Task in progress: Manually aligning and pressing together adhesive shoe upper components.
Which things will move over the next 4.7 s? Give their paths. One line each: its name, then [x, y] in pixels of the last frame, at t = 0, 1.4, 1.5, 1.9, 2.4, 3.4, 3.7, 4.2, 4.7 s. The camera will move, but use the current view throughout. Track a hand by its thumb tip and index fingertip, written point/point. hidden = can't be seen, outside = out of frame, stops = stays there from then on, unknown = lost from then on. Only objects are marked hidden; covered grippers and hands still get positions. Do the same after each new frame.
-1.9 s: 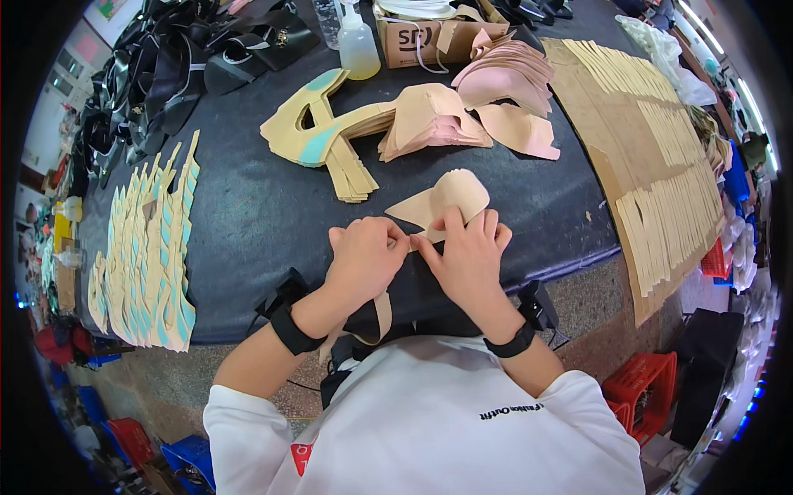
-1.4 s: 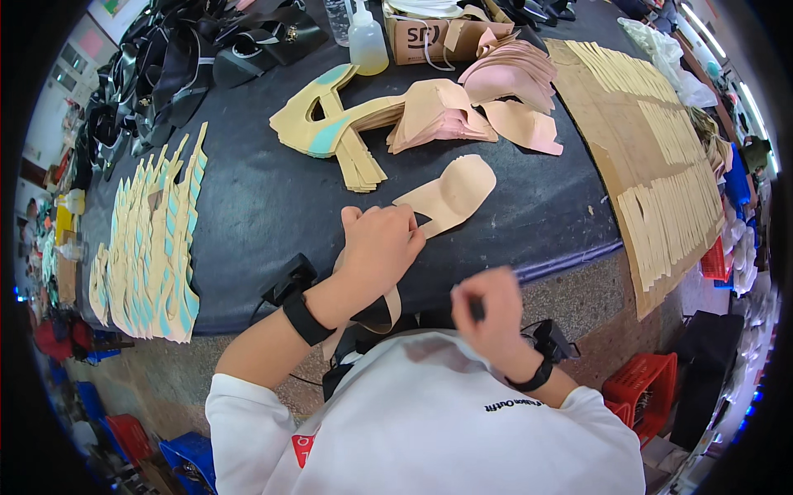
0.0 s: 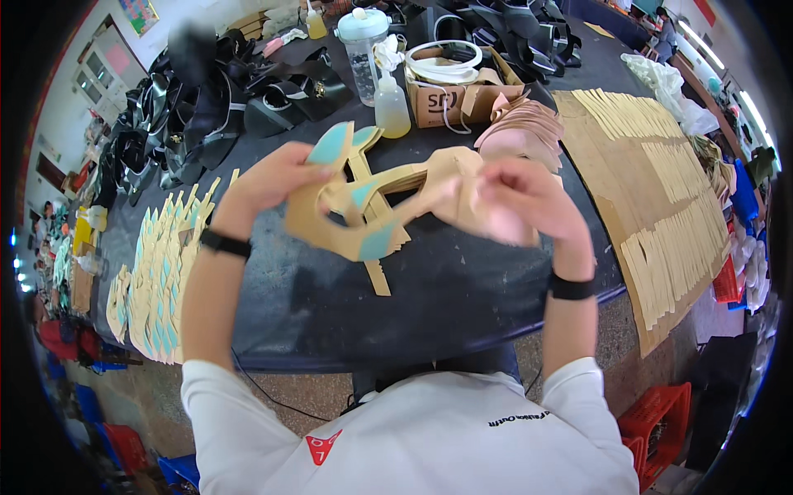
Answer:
beige shoe upper assembly with teal marks: [387, 228] [521, 426] [525, 423] [498, 315] [456, 315] [434, 249] [399, 191] [386, 197] [389, 189]
left hand: [332, 175]/[338, 184] [527, 361]/[526, 357] [525, 365]/[520, 362] [454, 257]/[453, 264] [417, 293]/[429, 299] [341, 218]/[362, 202] [338, 158]/[341, 161] [339, 146]/[336, 149] [344, 148]/[339, 146]
right hand: [480, 196]/[474, 189] [609, 458]/[608, 460] [610, 452]/[608, 454] [587, 329]/[584, 327] [533, 325]/[533, 327] [627, 245]/[629, 254] [465, 148]/[463, 151] [395, 190]/[396, 185] [344, 233]/[340, 224]

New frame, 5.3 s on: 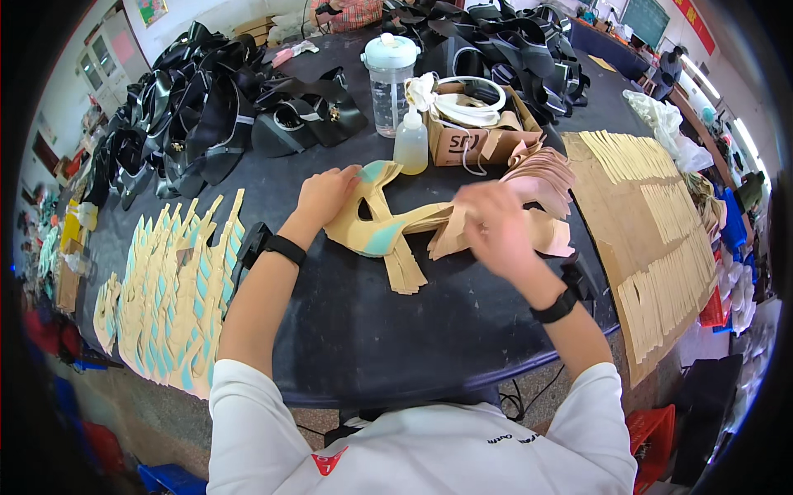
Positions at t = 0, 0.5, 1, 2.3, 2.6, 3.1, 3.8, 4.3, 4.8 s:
U-shaped beige upper panel: [226, 278] hidden hidden [218, 311] [198, 341] [156, 331] [432, 371] [469, 342] [449, 358]
left hand: [358, 181]/[358, 170] [379, 186]/[381, 167] [357, 162]/[347, 144] [213, 359]/[213, 345] [181, 347]/[189, 339] [78, 284]/[86, 272] [371, 360]/[364, 321] [425, 329]/[419, 305] [405, 361]/[409, 339]
right hand: [464, 222]/[458, 207] [523, 204]/[518, 177] [534, 81]/[526, 76] [220, 359]/[211, 350] [232, 351]/[231, 348] [238, 363]/[222, 350] [478, 329]/[477, 301] [501, 309]/[519, 277] [495, 345]/[496, 331]

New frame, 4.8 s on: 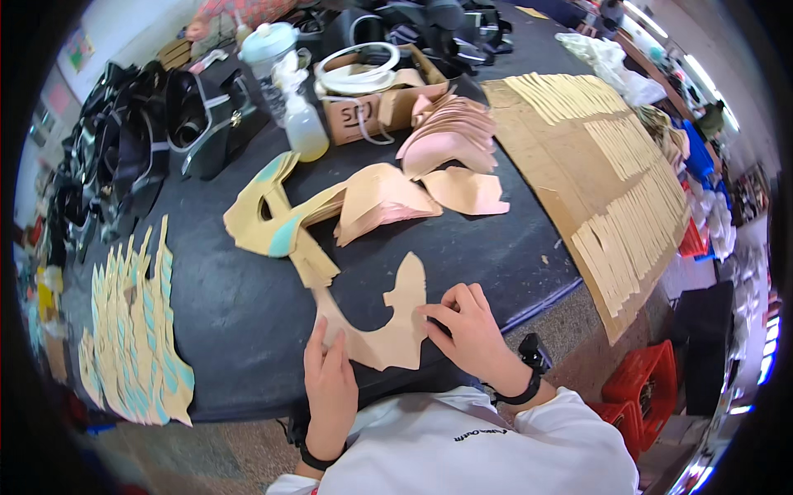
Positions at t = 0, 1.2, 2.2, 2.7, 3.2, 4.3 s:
U-shaped beige upper panel: [384, 346] [351, 368] stops
narrow beige strap: hidden hidden hidden hidden [424, 285] [453, 303]
narrow beige strap: hidden hidden hidden hidden [437, 208] [534, 214]
left hand: [341, 357]/[338, 334] [301, 407]/[269, 356] [363, 409]/[350, 374] [517, 425]/[547, 389] [539, 439]/[547, 437] [329, 457]/[319, 435]
right hand: [434, 325]/[430, 310] [620, 156]/[623, 157] unknown

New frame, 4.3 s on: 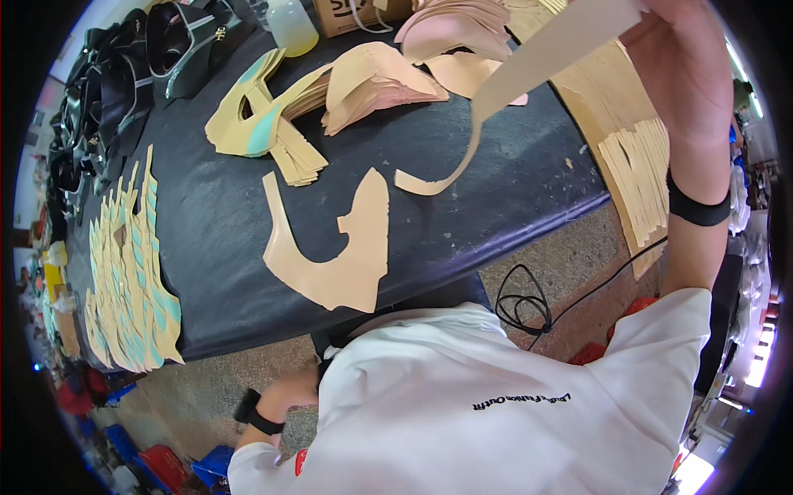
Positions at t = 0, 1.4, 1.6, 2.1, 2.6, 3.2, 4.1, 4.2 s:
narrow beige strap: [452, 173] [332, 125] [280, 156] [261, 279] [338, 239] [334, 233] [338, 231] [340, 229]
narrow beige strap: [558, 49] outside [183, 37] [444, 145] [448, 117] stops
left hand: [328, 388]/[319, 364] [204, 322]/[208, 298] [308, 170]/[323, 31] [216, 208]/[247, 208] [334, 241]/[334, 256] [344, 226]/[343, 233] [337, 226]/[337, 236] [333, 225]/[333, 235]

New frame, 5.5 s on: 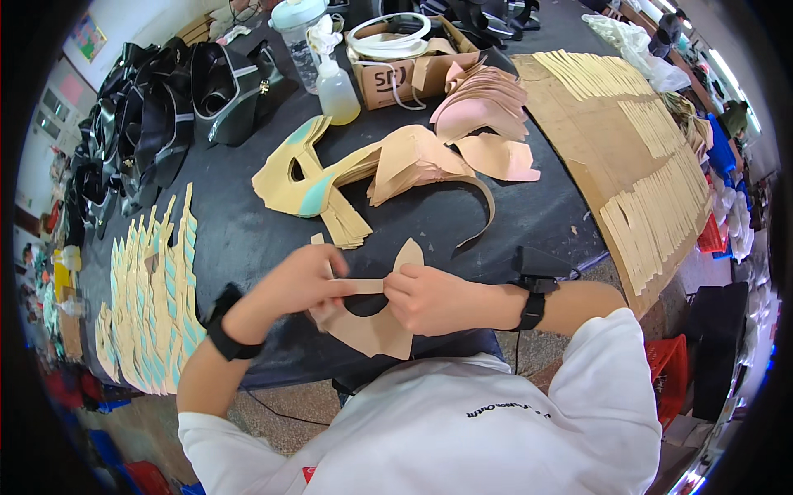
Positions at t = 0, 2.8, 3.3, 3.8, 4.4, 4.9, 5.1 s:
U-shaped beige upper panel: [374, 333] [462, 277] [444, 256] [419, 293] [343, 361] stops
narrow beige strap: [357, 287] [375, 229] [396, 223] [350, 227] [372, 334] stops
pinkish beige heel piece: [498, 157] [498, 157] [498, 157] [498, 157] [494, 144] [448, 200] [468, 243]

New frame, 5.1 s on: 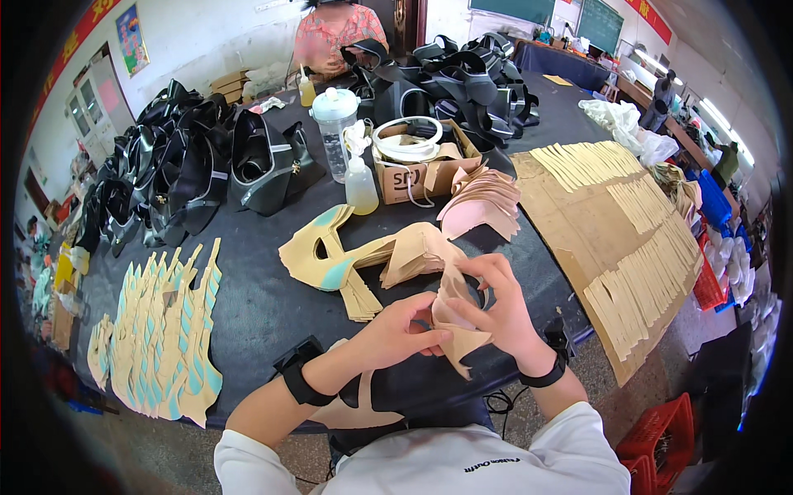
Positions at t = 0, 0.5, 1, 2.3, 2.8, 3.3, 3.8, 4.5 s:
pinkish beige heel piece: [458, 322] [462, 341] [506, 306] [498, 313] [492, 324] [498, 325] [493, 327] [491, 337]
left hand: [449, 329]/[450, 308] [454, 320]/[472, 316] [502, 289]/[510, 293] [401, 344]/[397, 326] [419, 347]/[415, 348] [412, 341]/[412, 324] [441, 353]/[441, 348] [449, 364]/[450, 343]
right hand: [458, 302]/[462, 263] [477, 311]/[478, 305] [520, 326]/[526, 308] [447, 333]/[453, 313] [448, 366]/[444, 353] [444, 350]/[455, 333] [454, 355]/[474, 335] [459, 366]/[469, 344]

